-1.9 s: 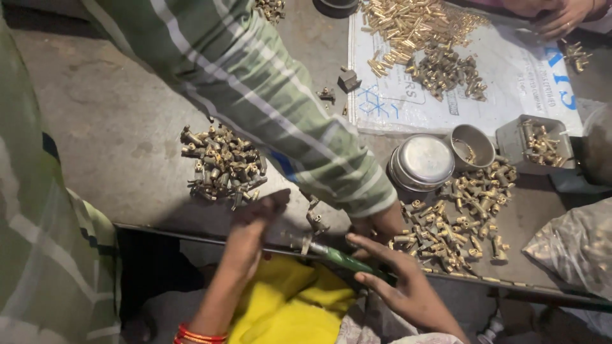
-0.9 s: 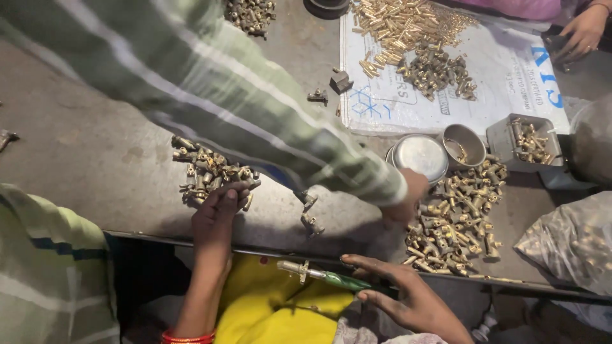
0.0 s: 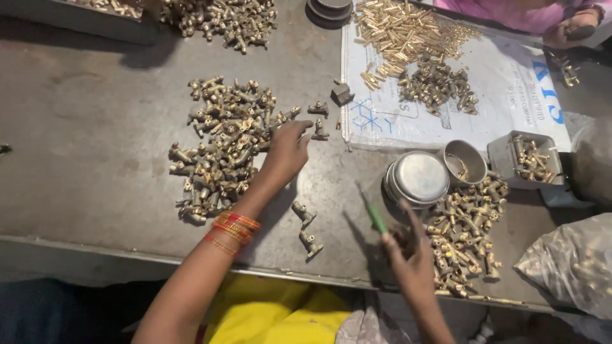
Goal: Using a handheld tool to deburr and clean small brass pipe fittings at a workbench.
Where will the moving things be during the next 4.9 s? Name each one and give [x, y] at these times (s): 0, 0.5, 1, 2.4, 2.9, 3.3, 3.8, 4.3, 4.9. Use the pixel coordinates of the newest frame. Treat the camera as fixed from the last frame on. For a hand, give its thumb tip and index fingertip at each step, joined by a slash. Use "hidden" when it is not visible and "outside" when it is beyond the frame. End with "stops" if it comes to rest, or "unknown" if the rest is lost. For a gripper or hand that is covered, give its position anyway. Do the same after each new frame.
green-handled deburring tool: [379, 224] [369, 231] [368, 231] [346, 232] [337, 250] [330, 253] [309, 297] [320, 321] [314, 321]
brass pipe fitting: [319, 132] [316, 135] [313, 137] [303, 197] [268, 203] hidden hidden hidden hidden
left hand: [307, 137]/[310, 124] [339, 123]/[337, 121] [315, 145]/[309, 136] [310, 198]/[305, 179] [278, 211]/[271, 181] [291, 222]/[293, 203] [320, 241]/[324, 239] [336, 257]/[340, 261] [332, 261]/[336, 263]
right hand: [384, 238]/[405, 203] [376, 246]/[388, 216] [374, 247]/[389, 218] [354, 247]/[361, 211] [351, 262]/[356, 226] [341, 270]/[353, 227] [328, 275]/[346, 208] [327, 259]/[347, 215] [350, 247]/[337, 198]

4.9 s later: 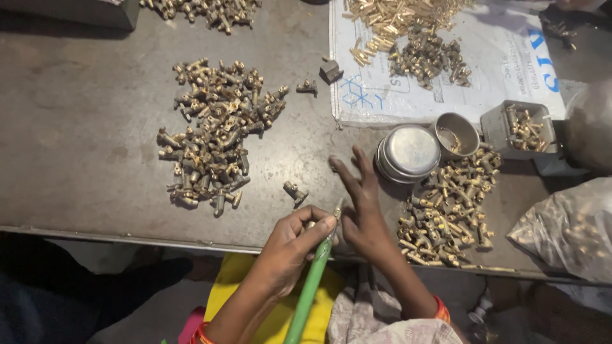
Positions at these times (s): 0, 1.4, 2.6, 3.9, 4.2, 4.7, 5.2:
green-handled deburring tool: [314, 279] [315, 283] [329, 227] [339, 240] [338, 237] [337, 226] [378, 234]
brass pipe fitting: hidden hidden [295, 183] [303, 186] [281, 166] [294, 191] hidden
left hand: [331, 222]/[334, 225] [332, 220]/[335, 224] [274, 169]/[294, 171] [297, 187]/[301, 168] [274, 167]/[271, 146] [297, 196]/[300, 178] [376, 71]/[371, 27]
right hand: [347, 211]/[334, 160] [318, 210]/[317, 180] [334, 245]/[347, 197] [356, 244]/[336, 253] [356, 242]/[352, 204] [342, 241]/[349, 196] [381, 238]/[371, 200]

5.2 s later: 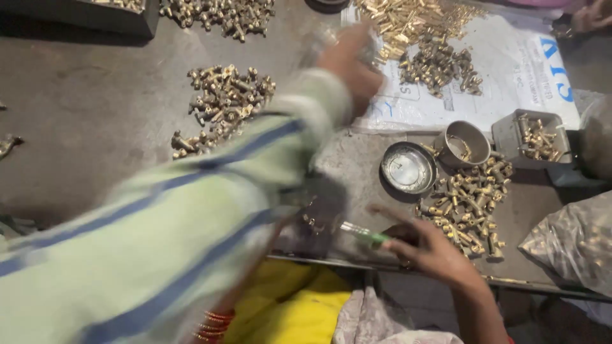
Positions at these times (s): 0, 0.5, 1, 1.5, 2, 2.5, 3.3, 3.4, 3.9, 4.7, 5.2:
green-handled deburring tool: [379, 239] [374, 244] [369, 249] [364, 255] [368, 202] [345, 202] [334, 218] [339, 217] [319, 218] [321, 260] [324, 269]
brass pipe fitting: [317, 87] [317, 87] [317, 87] [317, 87] [324, 138] [314, 162] hidden hidden hidden hidden hidden
left hand: [377, 76]/[373, 31] [468, 62]/[478, 49] [343, 144]/[366, 134] [346, 91]/[320, 48] [319, 128]/[327, 125] [297, 161]/[308, 149] [279, 170]/[277, 153] [267, 195]/[278, 172] [299, 187]/[304, 181] [325, 203]/[329, 206] [332, 212]/[337, 217]
right hand: [381, 243]/[372, 205] [373, 278]/[380, 238] [371, 266]/[372, 239] [371, 266]/[370, 229] [375, 217]/[386, 181] [355, 212]/[360, 177] [343, 234]/[355, 189] [346, 232]/[358, 191] [327, 236]/[343, 192] [343, 228]/[341, 172] [319, 220]/[343, 152]

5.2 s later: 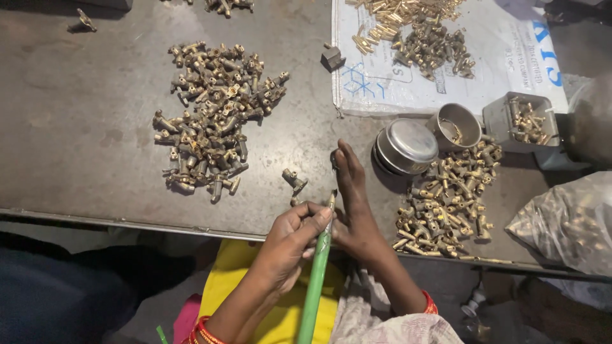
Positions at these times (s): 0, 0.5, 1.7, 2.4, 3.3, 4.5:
green-handled deburring tool: [318, 271] [315, 272] [313, 234] [326, 219] [329, 217] [356, 189]
brass pipe fitting: hidden hidden [259, 178] [287, 175] [284, 168] hidden
left hand: [326, 213]/[331, 218] [326, 212]/[336, 214] [243, 150]/[259, 150] [280, 171]/[289, 155] [284, 172]/[285, 150] [271, 97]/[266, 88]
right hand: [313, 221]/[339, 152] [306, 224]/[330, 164] [328, 253]/[335, 206] [341, 231]/[352, 190] [346, 236]/[356, 192] [364, 206]/[377, 172]

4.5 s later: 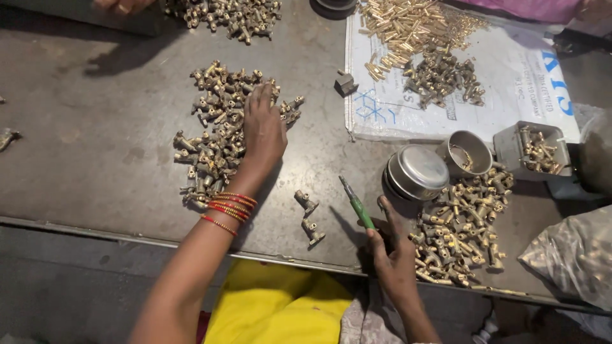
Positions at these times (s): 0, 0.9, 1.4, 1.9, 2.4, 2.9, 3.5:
green-handled deburring tool: [362, 214] [348, 239] [339, 253] [334, 263] [336, 256] [320, 284] [326, 306]
brass pipe fitting: hidden [302, 193] [303, 215] [297, 219] hidden hidden hidden
left hand: [281, 121]/[276, 112] [284, 207]/[296, 191] [298, 209]/[295, 188] [293, 214]/[297, 199] [289, 246]/[297, 235] [331, 228]/[336, 224] [342, 249]/[346, 253]
right hand: [370, 232]/[384, 199] [365, 243]/[356, 209] [351, 267]/[356, 226] [350, 274]/[341, 238] [350, 275]/[367, 231] [338, 268]/[362, 202] [328, 249]/[363, 192]

